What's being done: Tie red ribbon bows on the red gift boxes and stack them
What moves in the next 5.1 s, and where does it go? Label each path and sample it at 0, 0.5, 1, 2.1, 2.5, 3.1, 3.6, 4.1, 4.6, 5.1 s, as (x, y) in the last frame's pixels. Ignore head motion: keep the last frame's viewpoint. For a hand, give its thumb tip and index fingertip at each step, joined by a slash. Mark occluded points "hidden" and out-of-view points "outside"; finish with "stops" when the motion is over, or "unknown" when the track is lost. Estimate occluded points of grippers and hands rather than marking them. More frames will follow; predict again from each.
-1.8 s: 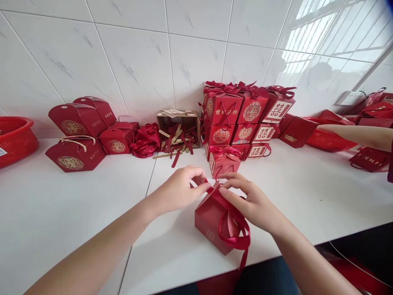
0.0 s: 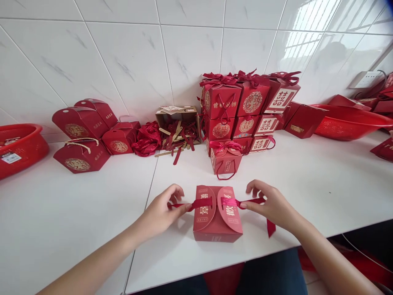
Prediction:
red satin ribbon: (216, 202) (216, 201) (219, 201) (237, 168) (231, 182) (223, 165) (216, 199) stops
left hand: (188, 200)/(178, 200) (190, 220)/(195, 214) (158, 174)/(168, 173) (221, 122)/(231, 152) (229, 166)/(228, 164) (202, 155)/(214, 147) (135, 196)/(138, 188) (196, 200)/(189, 197) (209, 210)/(194, 202) (217, 221)/(201, 203)
right hand: (243, 201)/(254, 198) (256, 197)/(244, 204) (291, 173)/(283, 167) (257, 120)/(249, 120) (244, 155)/(229, 159) (248, 167)/(225, 170) (300, 188)/(300, 197) (250, 194)/(250, 197) (228, 204)/(238, 203) (224, 207)/(240, 204)

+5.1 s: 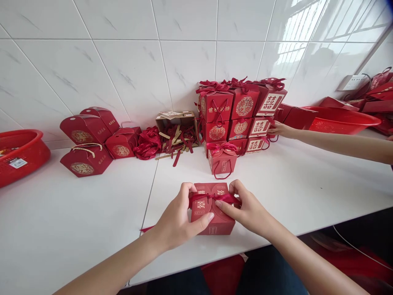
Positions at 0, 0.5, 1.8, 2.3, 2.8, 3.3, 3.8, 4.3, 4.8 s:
red gift box with gold lettering: (212, 209) (214, 215) (217, 205) (217, 212) (213, 211) (209, 207) (254, 196) (247, 156) (246, 156)
red satin ribbon: (212, 196) (213, 203) (215, 193) (211, 193) (211, 194) (207, 192) (246, 183) (245, 144) (244, 145)
left hand: (212, 213)/(198, 198) (187, 196)/(183, 205) (203, 199)/(223, 194) (202, 194)/(207, 200) (194, 190)/(192, 201) (185, 187)/(184, 192) (193, 188)/(192, 174) (146, 175)/(141, 167) (152, 166)/(149, 162)
right hand: (218, 201)/(233, 198) (242, 214)/(254, 224) (221, 199)/(221, 203) (220, 203)/(222, 205) (230, 194)/(234, 198) (231, 196)/(232, 199) (262, 202)/(246, 187) (244, 158)/(240, 147) (215, 190)/(207, 179)

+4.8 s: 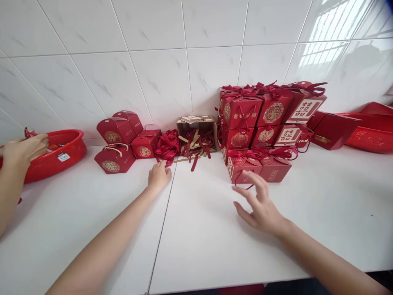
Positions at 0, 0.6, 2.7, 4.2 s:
red gift box with gold rope handle: (115, 159) (115, 159) (231, 219) (277, 253)
red satin ribbon: (165, 157) (218, 203) hidden (295, 252)
red satin ribbon: hidden (176, 191) (154, 189) (154, 189)
left hand: (171, 168)/(169, 163) (216, 213)/(225, 209) (212, 246)/(199, 186) (240, 222)/(248, 221)
right hand: (239, 201)/(232, 189) (223, 208)/(220, 212) unknown

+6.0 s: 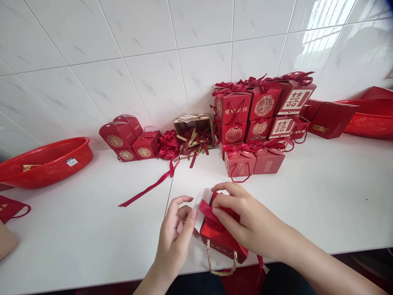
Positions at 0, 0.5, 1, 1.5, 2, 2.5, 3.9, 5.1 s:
red gift box with gold rope handle: (222, 230) (222, 230) (224, 232) (228, 233) (229, 234) (230, 234) (233, 225) (233, 225)
red satin ribbon: (218, 218) (217, 217) (218, 216) (213, 215) (216, 214) (214, 216) (232, 212) (232, 212)
left hand: (197, 208)/(193, 202) (198, 208)/(193, 202) (198, 211)/(193, 204) (203, 215)/(198, 205) (203, 215)/(199, 205) (205, 208)/(207, 216) (166, 194)/(164, 197) (191, 215)/(187, 223)
right hand: (218, 210)/(217, 219) (220, 210)/(218, 219) (221, 208)/(221, 219) (218, 214)/(218, 222) (220, 216)/(226, 229) (220, 217)/(220, 224) (258, 226)/(255, 214) (271, 207)/(272, 211)

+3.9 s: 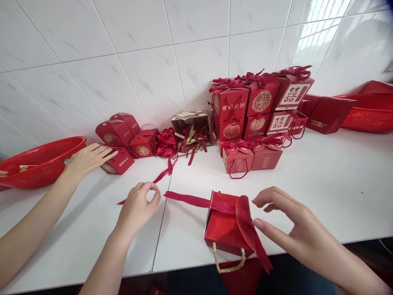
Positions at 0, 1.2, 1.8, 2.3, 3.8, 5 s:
red gift box with gold rope handle: (229, 224) (229, 224) (228, 206) (233, 215) (226, 229) (226, 229)
red satin ribbon: (224, 207) (224, 207) (231, 196) (233, 203) (228, 212) (212, 183)
left hand: (163, 191)/(162, 194) (188, 211)/(184, 219) (197, 196)/(202, 205) (190, 207)/(200, 199) (179, 106)/(189, 114) (208, 164)/(213, 158)
right hand: (254, 220)/(251, 208) (267, 202)/(269, 206) (258, 200)/(258, 228) (263, 190)/(249, 185) (288, 107)/(268, 129) (239, 174)/(220, 178)

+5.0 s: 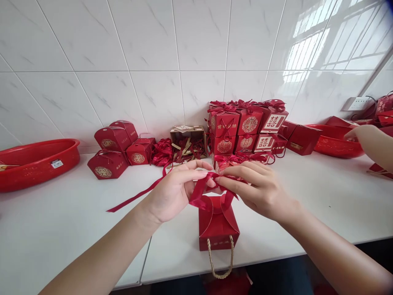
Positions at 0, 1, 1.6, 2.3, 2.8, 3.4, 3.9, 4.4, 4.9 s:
red gift box with gold rope handle: (218, 224) (219, 221) (216, 219) (218, 217) (221, 212) (215, 225) (215, 229) (217, 231) (273, 211)
red satin ribbon: (213, 182) (218, 211) (215, 211) (219, 211) (222, 208) (218, 213) (215, 218) (216, 221) (270, 198)
left hand: (207, 172)/(212, 167) (203, 207)/(199, 202) (190, 207)/(193, 212) (204, 204)/(212, 205) (212, 211)/(227, 203) (209, 206)/(213, 212) (200, 208)/(193, 217) (193, 210)/(190, 217) (213, 208)/(221, 201)
right hand: (230, 181)/(216, 184) (234, 206)/(240, 208) (250, 215)/(260, 224) (241, 204)/(241, 200) (220, 210)/(220, 212) (229, 214)/(231, 217) (240, 222)/(243, 226) (246, 229)/(247, 232) (280, 224)/(271, 204)

